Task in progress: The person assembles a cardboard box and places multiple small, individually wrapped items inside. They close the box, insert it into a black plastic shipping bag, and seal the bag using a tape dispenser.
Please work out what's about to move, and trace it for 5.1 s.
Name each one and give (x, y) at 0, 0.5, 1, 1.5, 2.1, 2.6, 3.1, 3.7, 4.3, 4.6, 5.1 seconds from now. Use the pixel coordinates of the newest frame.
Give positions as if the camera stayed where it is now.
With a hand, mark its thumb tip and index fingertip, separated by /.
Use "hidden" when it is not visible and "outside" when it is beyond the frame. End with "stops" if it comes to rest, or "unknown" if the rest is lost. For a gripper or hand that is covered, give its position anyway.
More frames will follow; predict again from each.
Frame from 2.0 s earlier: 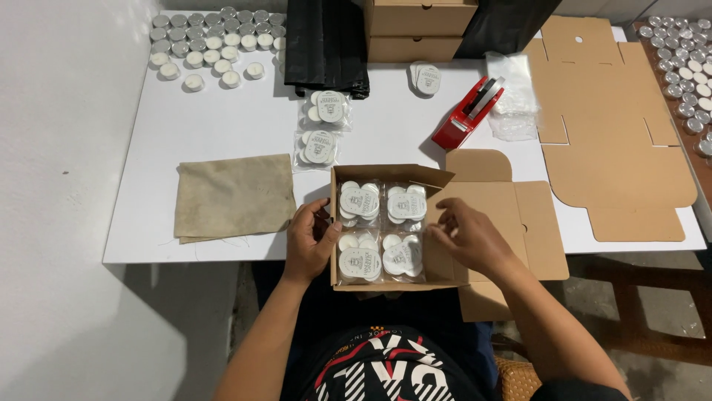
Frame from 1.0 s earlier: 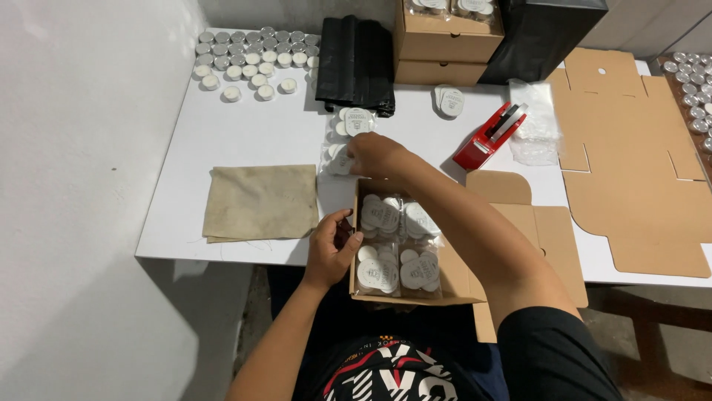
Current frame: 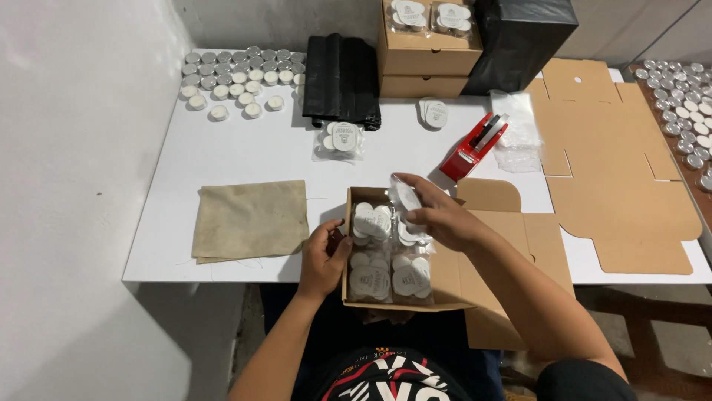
wrapped pack of tealights: (406, 198) (432, 268) (414, 277) stops
wrapped pack of tealights: (340, 137) (340, 137) (340, 137) (340, 137) (341, 144) (396, 224) (391, 242) stops
wrapped pack of tealights: hidden hidden hidden hidden hidden (344, 143) (344, 143) (342, 144) (361, 176) (355, 168) (389, 209)
right hand: (408, 215)/(395, 181) (433, 271)/(430, 247) (428, 287)/(420, 263) (398, 189)/(394, 164) (347, 164)/(347, 147) (384, 240)/(405, 205) (401, 233)/(408, 215) (352, 162)/(353, 143) (387, 178)/(383, 147) (363, 187)/(357, 150) (400, 237)/(390, 188)

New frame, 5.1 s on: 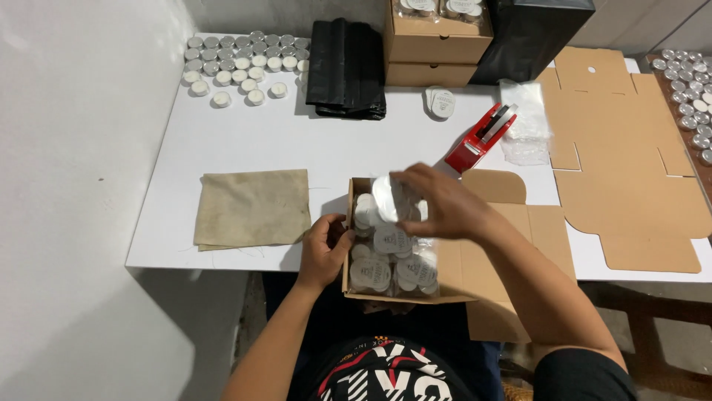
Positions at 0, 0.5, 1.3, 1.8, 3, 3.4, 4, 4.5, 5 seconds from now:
cardboard mailer box: (409, 239) (410, 240) (412, 241) (413, 244) (406, 248) (375, 273) (364, 275) stops
wrapped pack of tealights: (416, 272) (416, 272) (416, 272) (416, 272) (410, 272) (389, 296) (378, 294) stops
wrapped pack of tealights: (390, 198) (389, 231) (394, 232) (394, 232) (384, 239) (353, 272) (338, 276) stops
red tape dispenser: (479, 138) (479, 138) (479, 138) (479, 138) (479, 138) (479, 138) (479, 138) (484, 130) (481, 107)
left hand: (353, 228)/(345, 219) (353, 228)/(344, 219) (351, 230)/(343, 218) (357, 221)/(345, 188) (431, 215)/(419, 214) (390, 237)/(380, 228) (350, 216)/(366, 220) (356, 219)/(366, 218) (353, 214)/(365, 215)
right hand: (401, 228)/(392, 177) (395, 264)/(387, 209) (505, 271)/(520, 237) (447, 287)/(449, 255) (422, 297)/(428, 258) (407, 318)/(405, 277) (442, 317)/(437, 270) (441, 146)/(506, 123) (471, 134)/(496, 112)

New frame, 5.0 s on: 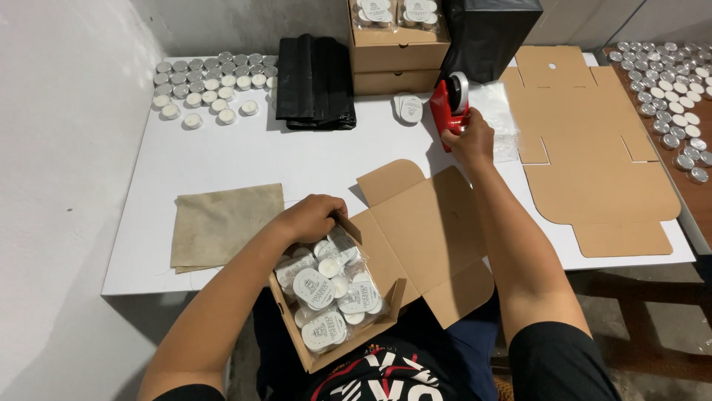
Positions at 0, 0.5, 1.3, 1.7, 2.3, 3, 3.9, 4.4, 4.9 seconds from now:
cardboard mailer box: (345, 278) (345, 279) (347, 254) (347, 280) (381, 245) (384, 237) stops
wrapped pack of tealights: (359, 299) (359, 299) (347, 302) (362, 323) (416, 275) stops
wrapped pack of tealights: (318, 285) (318, 285) (333, 261) (339, 291) (385, 261) stops
left hand: (330, 221)/(342, 221) (325, 216)/(345, 223) (327, 201)/(340, 200) (333, 228)/(334, 224) (319, 205)/(320, 204) (326, 173)/(320, 154) (340, 171)/(342, 158) (340, 192)/(333, 176) (361, 183)/(340, 161)
right hand: (442, 134)/(465, 112) (403, 341)/(410, 288) (388, 273)/(387, 241) (398, 278)/(387, 255) (443, 199)/(436, 188) (443, 167)/(443, 156) (437, 169)/(435, 156) (411, 218)/(427, 174) (426, 217)/(436, 171)

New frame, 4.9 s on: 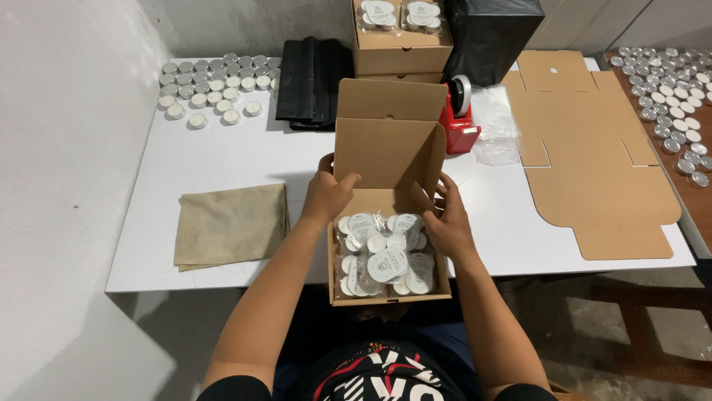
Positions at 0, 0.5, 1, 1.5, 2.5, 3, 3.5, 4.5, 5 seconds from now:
left hand: (361, 182)/(340, 160) (351, 177)/(330, 155) (355, 191)/(342, 152) (363, 199)/(338, 165) (347, 219)/(340, 194) (299, 229)/(335, 200) (301, 226)/(333, 202) (327, 237)/(334, 196) (319, 254)/(343, 206)
right hand: (425, 216)/(435, 171) (422, 206)/(437, 181) (427, 197)/(443, 170) (422, 200)/(433, 187) (414, 235)/(423, 216) (448, 230)/(443, 188) (453, 221)/(444, 188) (474, 213)/(451, 197) (459, 240)/(444, 195)

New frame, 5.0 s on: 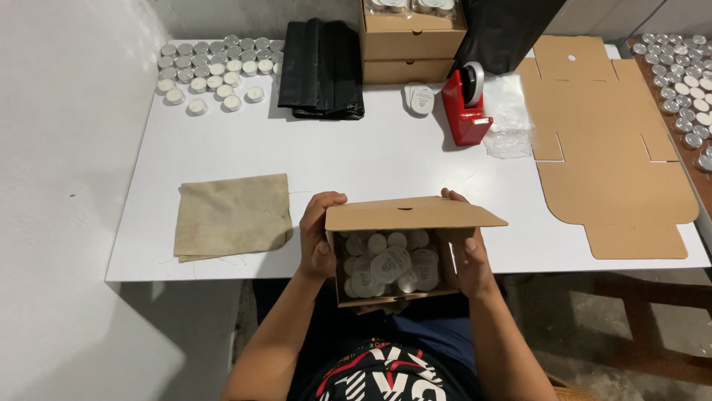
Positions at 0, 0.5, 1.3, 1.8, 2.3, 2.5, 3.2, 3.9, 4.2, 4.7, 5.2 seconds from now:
cardboard mailer box: (396, 247) (400, 254) (392, 268) (390, 267) (389, 247) (386, 237) (383, 238) (382, 234) (379, 225) (383, 209) (383, 209)
left hand: (319, 253)/(346, 202) (353, 296)/(346, 227) (354, 323)/(349, 241) (351, 355)/(349, 262) (344, 297)/(330, 232) (342, 278)/(333, 230) (357, 287)/(354, 266) (343, 241)/(322, 202) (330, 202)/(321, 176) (317, 141)/(310, 130) (309, 104)/(307, 94)
right hand: (466, 242)/(452, 193) (460, 261)/(447, 203) (449, 339)/(447, 249) (455, 362)/(442, 258) (431, 300)/(450, 234) (426, 281)/(445, 229) (408, 285)/(419, 265) (430, 254)/(439, 210) (423, 215)/(432, 183) (467, 201)/(478, 183) (448, 200)/(460, 184)

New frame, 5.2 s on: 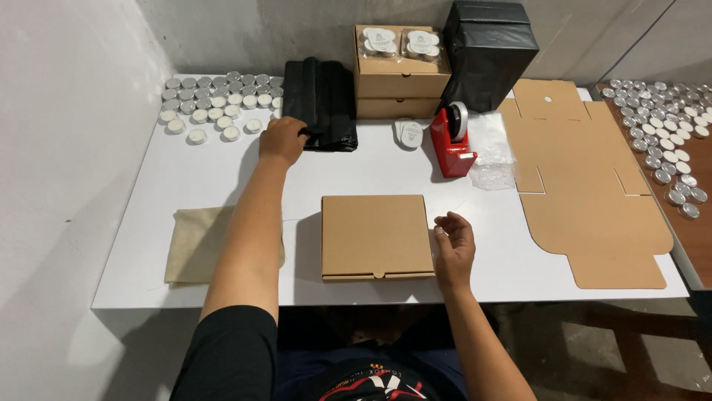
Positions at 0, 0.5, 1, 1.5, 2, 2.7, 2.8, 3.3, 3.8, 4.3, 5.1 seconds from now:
cardboard mailer box: (376, 236) (376, 236) (376, 236) (376, 236) (376, 236) (376, 236) (376, 236) (376, 236) (376, 236) (382, 247) (474, 275)
black plastic shipping bag: (314, 102) (317, 100) (379, 251) (374, 247) (368, 245) (382, 259) (379, 270) (356, 255) (107, 245) (260, 214) (310, 218)
left hand: (304, 136)/(303, 126) (302, 110)/(287, 115) (353, 316)/(347, 328) (311, 281)/(291, 270) (360, 309)/(363, 306) (284, 287)/(290, 281) (299, 287)/(303, 283) (267, 272)/(271, 279) (54, 204)/(45, 205) (301, 207)/(303, 213) (357, 207)/(341, 223)
right hand: (437, 230)/(448, 214) (438, 229)/(447, 215) (390, 260)/(397, 235) (408, 262)/(422, 246) (407, 272)/(413, 256) (474, 251)/(471, 216) (466, 247)/(459, 213) (454, 220)/(458, 197) (419, 244)/(431, 190) (406, 267)/(422, 199) (505, 309)/(546, 297)

